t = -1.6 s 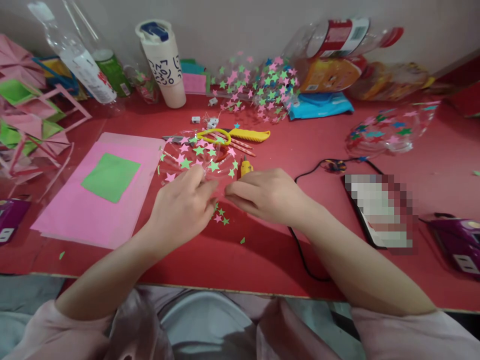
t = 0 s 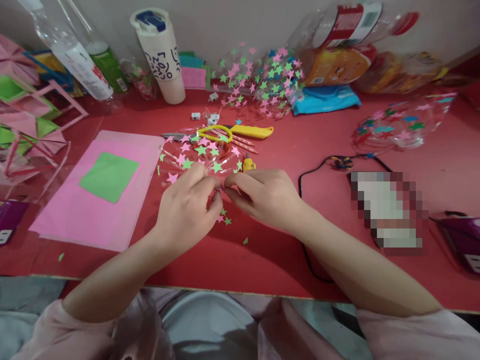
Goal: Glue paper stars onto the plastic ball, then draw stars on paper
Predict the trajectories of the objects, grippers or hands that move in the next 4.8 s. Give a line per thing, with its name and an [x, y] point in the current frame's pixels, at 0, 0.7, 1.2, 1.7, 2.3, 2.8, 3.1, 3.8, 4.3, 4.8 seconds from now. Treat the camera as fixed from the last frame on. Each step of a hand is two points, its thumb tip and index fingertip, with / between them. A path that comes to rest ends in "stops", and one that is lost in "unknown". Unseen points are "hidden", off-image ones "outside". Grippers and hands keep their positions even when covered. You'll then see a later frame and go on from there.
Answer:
yellow hot glue gun: [249, 166] [249, 166] [249, 166] [249, 166] [249, 166] [249, 166] [249, 166] [249, 166] [253, 180] [243, 184]
pink paper star: hidden hidden hidden hidden hidden hidden hidden [200, 232] [175, 213] [139, 175]
left hand: [212, 188]/[217, 190] [212, 181]/[211, 187] [213, 180]/[210, 183] [213, 177]/[209, 183] [206, 182]/[211, 179] [169, 160]/[196, 163] [175, 177]/[201, 177] [199, 238]/[199, 243] [175, 212]/[173, 219] [135, 162]/[132, 168]
right hand: [230, 187]/[229, 188] [229, 188]/[229, 190] [228, 188]/[231, 191] [228, 188]/[230, 192] [228, 191]/[228, 191] [223, 196]/[221, 195] [193, 224]/[191, 215] [200, 233]/[201, 242] [273, 191]/[266, 177] [261, 168]/[252, 161]

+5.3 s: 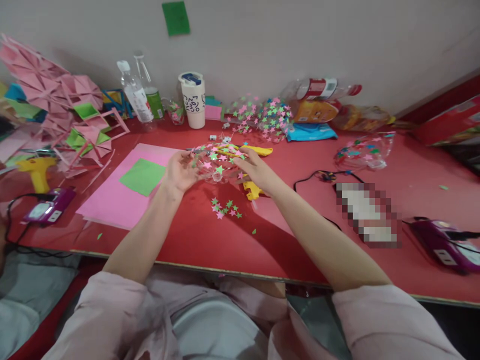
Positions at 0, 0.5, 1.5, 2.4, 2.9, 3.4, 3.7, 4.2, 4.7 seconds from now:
yellow hot glue gun: [253, 189] [253, 189] [278, 181] [263, 198] [262, 197] [263, 197] [262, 200] [267, 181] [270, 185]
pink paper star: [183, 160] [190, 148] [213, 173] [218, 180] [219, 179] [219, 179] [220, 178] [212, 172] [224, 187]
left hand: [191, 154]/[190, 157] [186, 150]/[185, 154] [209, 174]/[208, 183] [215, 179]/[216, 187] [214, 180]/[216, 189] [214, 180]/[216, 188] [218, 182]/[218, 190] [208, 172]/[210, 179] [219, 187]/[216, 194]
right hand: [234, 158]/[232, 149] [233, 150]/[235, 145] [262, 185]/[267, 183] [248, 204]/[253, 207] [246, 203]/[256, 208] [246, 203]/[254, 207] [247, 204]/[259, 209] [273, 191]/[268, 183] [235, 194]/[234, 197]

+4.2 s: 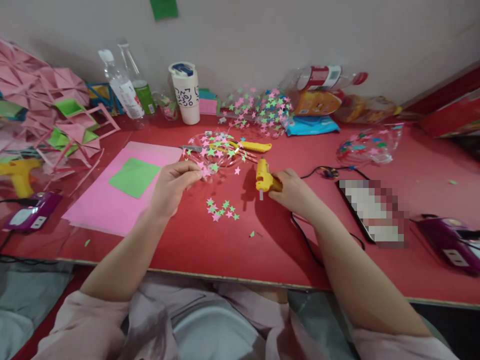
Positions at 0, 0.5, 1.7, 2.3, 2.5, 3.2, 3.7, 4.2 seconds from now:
pink paper star: [204, 172] [217, 189] [214, 178] stops
left hand: [200, 172]/[202, 179] [212, 189]/[208, 197] [206, 184]/[211, 177] [209, 184]/[210, 183] [209, 186]/[212, 183] [207, 182]/[211, 183] [208, 178]/[210, 179] [209, 178]/[210, 179]
right hand: [272, 189]/[267, 181] [229, 196]/[229, 199] [216, 182]/[218, 188] [215, 180]/[217, 185] [216, 180]/[217, 184] [216, 178]/[216, 182] [217, 180]/[214, 179] [220, 178]/[215, 177]

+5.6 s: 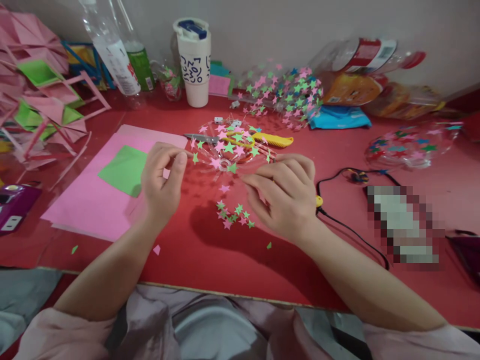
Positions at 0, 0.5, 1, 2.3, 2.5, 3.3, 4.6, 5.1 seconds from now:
yellow hot glue gun: [318, 201] [318, 201] [318, 201] [318, 201] [318, 201] [304, 212] [272, 219] [288, 200]
pink paper star: hidden hidden hidden [236, 217] [233, 210] [214, 181] [219, 187] [219, 187]
left hand: [183, 153]/[192, 162] [208, 181]/[202, 195] [219, 202]/[216, 205] [237, 220]/[231, 227] [228, 211]/[222, 219] [207, 185]/[208, 194] [215, 193]/[215, 201] [215, 192]/[215, 200]
right hand: [248, 183]/[242, 182] [225, 211]/[232, 213] [233, 205]/[235, 205] [241, 215]/[241, 218] [273, 198]/[269, 194] [273, 215]/[274, 210] [251, 226]/[253, 223] unknown

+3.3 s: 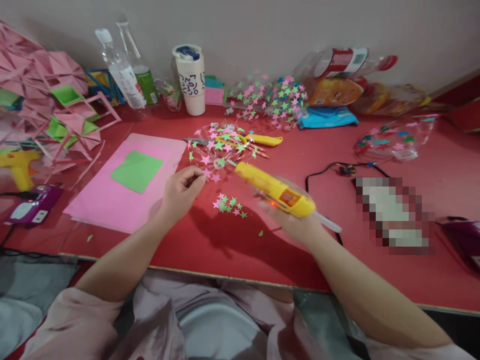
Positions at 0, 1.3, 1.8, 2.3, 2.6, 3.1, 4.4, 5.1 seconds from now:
yellow hot glue gun: [277, 191] [256, 202] [271, 188] [283, 176] [290, 169] [254, 185] [255, 178] [255, 178]
pink paper star: [207, 174] [211, 179] [211, 179] [208, 178] [190, 159] [205, 172] [211, 177] [217, 186]
left hand: [202, 178]/[203, 185] [208, 183]/[208, 190] [208, 183]/[208, 190] [202, 183]/[205, 187] [188, 166]/[189, 172] [201, 176]/[200, 183] [207, 177]/[209, 176] [215, 189]/[220, 184]
right hand: [256, 197]/[259, 196] [238, 209]/[243, 210] unknown

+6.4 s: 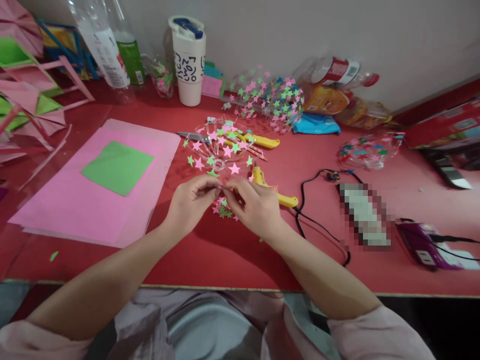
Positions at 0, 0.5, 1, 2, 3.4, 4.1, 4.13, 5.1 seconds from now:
pink paper star: [234, 169] [233, 169] [226, 169] [219, 166] hidden hidden hidden hidden
pink paper star: [221, 187] [220, 185] [215, 181] [211, 177] hidden hidden hidden hidden
left hand: [220, 190]/[223, 188] [219, 188]/[222, 188] [218, 180]/[214, 181] [212, 176]/[210, 180] [213, 180]/[212, 184] [201, 171]/[208, 172] [200, 170]/[207, 172] [200, 164]/[193, 144]
right hand: [228, 189]/[224, 191] [226, 187]/[223, 187] [233, 187]/[226, 185] [232, 189]/[227, 189] [233, 149]/[231, 131] [236, 152]/[232, 136] [235, 151]/[232, 135] [244, 150]/[245, 137]

